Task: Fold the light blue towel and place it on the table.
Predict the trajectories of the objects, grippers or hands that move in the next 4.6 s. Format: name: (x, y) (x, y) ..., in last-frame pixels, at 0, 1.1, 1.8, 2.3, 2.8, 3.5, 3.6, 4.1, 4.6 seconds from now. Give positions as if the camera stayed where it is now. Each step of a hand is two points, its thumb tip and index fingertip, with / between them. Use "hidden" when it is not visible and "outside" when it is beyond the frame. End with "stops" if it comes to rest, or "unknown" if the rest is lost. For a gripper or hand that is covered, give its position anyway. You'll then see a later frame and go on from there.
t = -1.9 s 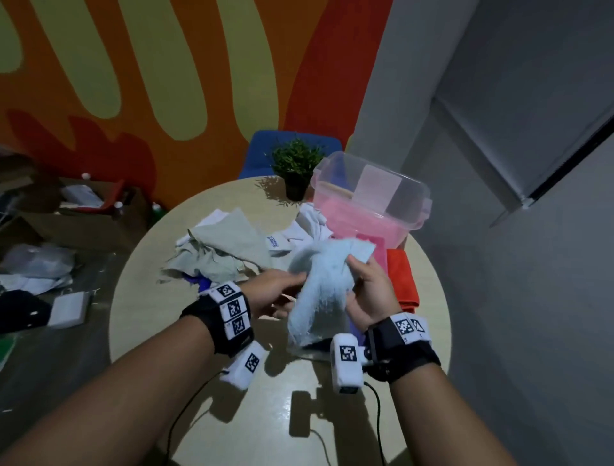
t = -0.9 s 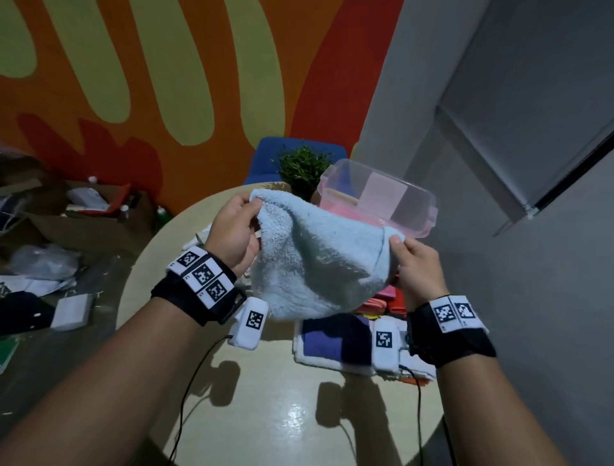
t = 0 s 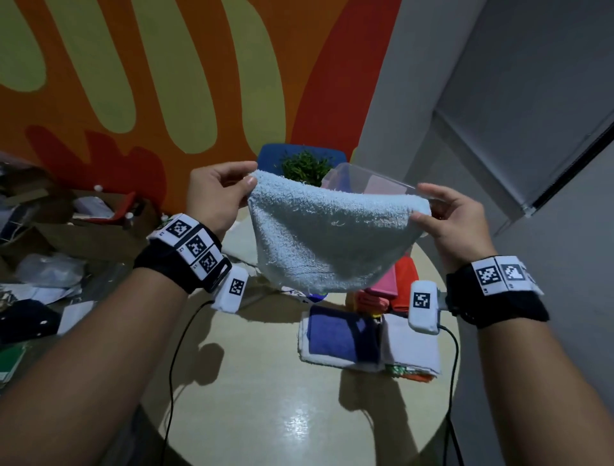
light blue towel: (331, 233) (335, 247) (337, 287) (327, 347) (329, 332) (332, 320) (330, 305) (356, 337) (366, 328)
left hand: (254, 179)/(255, 166) (262, 200)/(261, 197) (268, 226)/(266, 230) (254, 360)/(255, 362) (270, 302)/(274, 304) (279, 322)/(287, 318) (280, 298)/(282, 294) (308, 327)/(304, 321) (315, 327)/(315, 324)
right hand: (408, 218)/(414, 190) (426, 219)/(423, 219) (428, 250)/(419, 245) (391, 353)/(383, 361) (393, 308)/(387, 304) (381, 332)/(374, 319) (388, 312)/(384, 302) (408, 332)/(416, 328) (411, 324)/(413, 319)

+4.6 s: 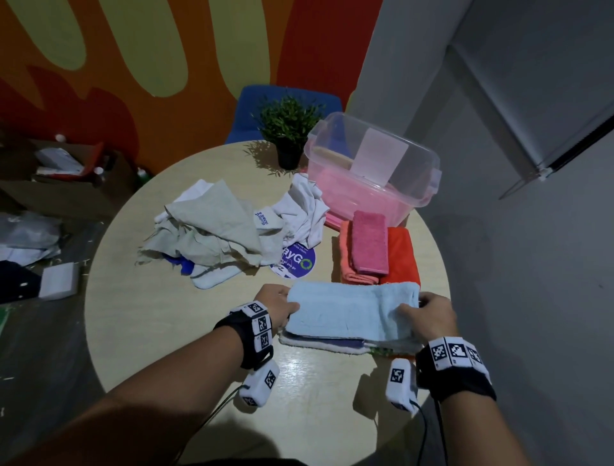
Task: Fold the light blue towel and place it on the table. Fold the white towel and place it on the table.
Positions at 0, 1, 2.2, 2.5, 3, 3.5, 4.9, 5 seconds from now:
light blue towel: (351, 310) (322, 297) (409, 315) (396, 322) (406, 319) (398, 314) (400, 331) (400, 331)
smooth white towel: (302, 210) (302, 210) (302, 210) (302, 210) (302, 210) (302, 210) (319, 219) (323, 215)
left hand: (296, 307)/(296, 304) (306, 305)/(304, 275) (383, 312)/(379, 297) (374, 324)/(379, 307) (370, 301)/(374, 292) (375, 316)/(388, 306) (317, 182)/(323, 184) (326, 178)/(330, 185)
right hand: (401, 309)/(403, 302) (343, 305)/(345, 293) (424, 315)/(430, 295) (409, 312)/(415, 300) (435, 315)/(437, 311) (395, 313)/(416, 299) (406, 282)/(428, 268) (394, 261)/(414, 237)

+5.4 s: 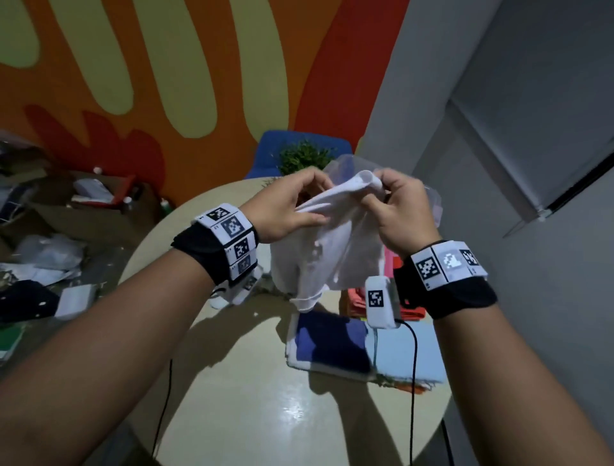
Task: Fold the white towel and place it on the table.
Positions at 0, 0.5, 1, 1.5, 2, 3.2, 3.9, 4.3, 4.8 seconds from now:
smooth white towel: (328, 240) (311, 254) (305, 213) (320, 189) (316, 187) (284, 322) (283, 297) (285, 246) (292, 236)
left hand: (328, 217)/(330, 199) (328, 202)/(330, 191) (259, 100)/(260, 124) (236, 43)/(246, 59) (235, 62)/(254, 64) (244, 317)/(229, 303) (224, 307)/(231, 305) (205, 192)/(217, 189) (197, 170)/(212, 172)
right hand: (360, 192)/(357, 190) (327, 179)/(338, 168) (389, 178)/(382, 189) (433, 92)/(426, 118) (426, 100)/(415, 98) (338, 305)/(341, 303) (341, 311)/(350, 320) (367, 215)/(368, 209) (378, 208)/(378, 205)

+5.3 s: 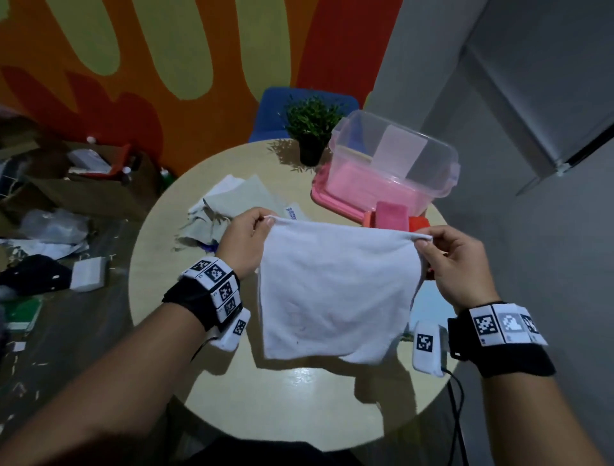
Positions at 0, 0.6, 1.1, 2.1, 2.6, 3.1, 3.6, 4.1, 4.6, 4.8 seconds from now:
smooth white towel: (336, 290) (349, 306) (346, 308) (353, 282) (341, 275) (409, 270) (441, 302) (435, 293) (427, 296) (427, 296)
white towel with blue logo: (293, 212) (293, 212) (293, 212) (293, 212) (293, 212) (293, 212) (293, 212) (293, 212) (293, 210) (300, 225)
left hand: (269, 217)/(277, 222) (290, 319)/(292, 323) (306, 295)/(305, 269) (302, 255)/(307, 262) (321, 266)/(326, 256) (361, 282)/(389, 278) (393, 317)/(421, 307) (402, 316)/(408, 289) (303, 242)/(310, 217) (284, 236)/(292, 216)
right hand: (418, 242)/(413, 241) (403, 335)/(397, 340) (376, 304)/(379, 277) (397, 267)/(397, 265) (367, 270)/(368, 260) (419, 292)/(415, 280) (459, 315)/(447, 304) (407, 299)/(420, 282) (403, 298)/(420, 284) (410, 284)/(421, 280)

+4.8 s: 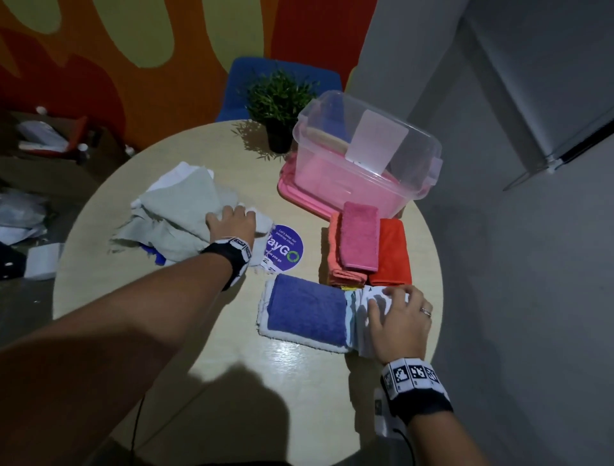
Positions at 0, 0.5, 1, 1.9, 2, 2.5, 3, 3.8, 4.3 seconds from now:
white towel with blue logo: (259, 226) (275, 215) (240, 276) (219, 289) (214, 276) (212, 346) (230, 368) (235, 385) (248, 381)
left hand: (239, 238)/(250, 215) (257, 190)/(257, 190) (231, 205)/(241, 224) (121, 178)/(137, 194) (111, 179)/(116, 190) (110, 234)/(118, 243) (174, 314)/(175, 317) (184, 353)/(178, 362) (196, 347)/(204, 323)
right hand: (374, 301)/(387, 295) (299, 284)/(302, 263) (270, 260)/(273, 245) (295, 273)/(300, 270) (308, 269)/(305, 260) (300, 302)/(307, 306) (307, 343)/(295, 345) (299, 373)/(317, 376) (313, 377)/(322, 373)

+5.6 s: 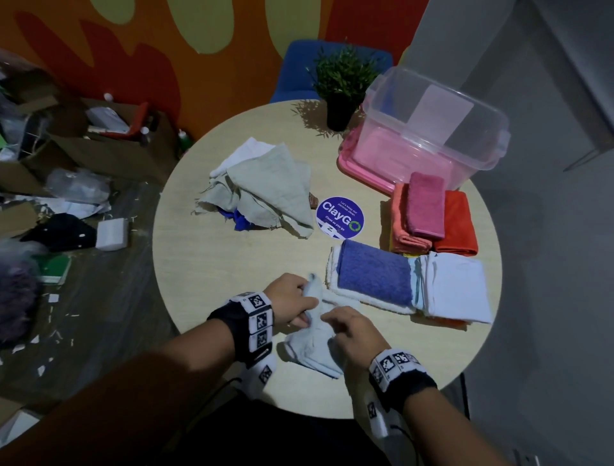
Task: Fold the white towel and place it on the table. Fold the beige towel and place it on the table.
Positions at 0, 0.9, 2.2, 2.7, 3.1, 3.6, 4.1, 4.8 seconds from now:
white towel with blue logo: (319, 327) (345, 313) (363, 264) (370, 269) stops
beige towel: (264, 188) (264, 188) (275, 180) (292, 179) (344, 194) (369, 162) (419, 92) (414, 59)
left hand: (317, 301)/(311, 303) (344, 318)/(353, 303) (268, 205)/(271, 152) (291, 153)/(287, 155) (377, 139)/(380, 133) (372, 56)/(372, 76) outside outside
right hand: (340, 335)/(322, 321) (343, 323)/(353, 297) (360, 273)/(366, 253) (361, 261)/(368, 242) (355, 170)/(381, 102) (420, 91)/(419, 50) outside outside

